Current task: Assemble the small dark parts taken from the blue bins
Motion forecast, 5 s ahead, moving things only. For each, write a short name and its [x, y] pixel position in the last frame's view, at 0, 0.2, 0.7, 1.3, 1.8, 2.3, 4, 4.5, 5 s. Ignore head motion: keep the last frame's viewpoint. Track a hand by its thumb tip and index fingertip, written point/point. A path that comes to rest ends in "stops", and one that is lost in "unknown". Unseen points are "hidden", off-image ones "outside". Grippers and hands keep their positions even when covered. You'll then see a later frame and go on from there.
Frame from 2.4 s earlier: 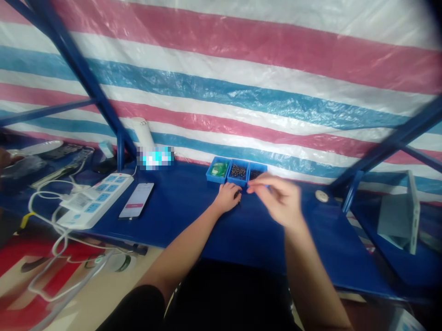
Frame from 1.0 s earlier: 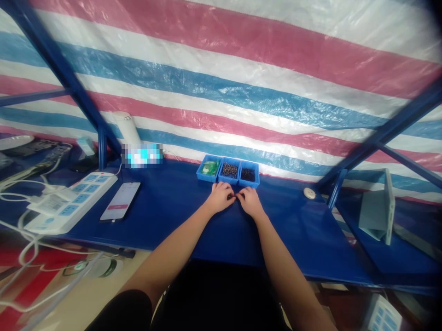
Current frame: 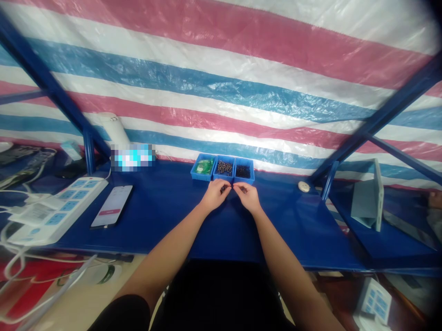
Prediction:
right hand: [236, 187]/[233, 185] [235, 187]/[233, 185] [234, 188]/[232, 187] [235, 187]/[233, 184] [236, 186]/[234, 183] [235, 187]/[233, 184] [246, 178]/[247, 171] [239, 183]/[236, 181] unknown

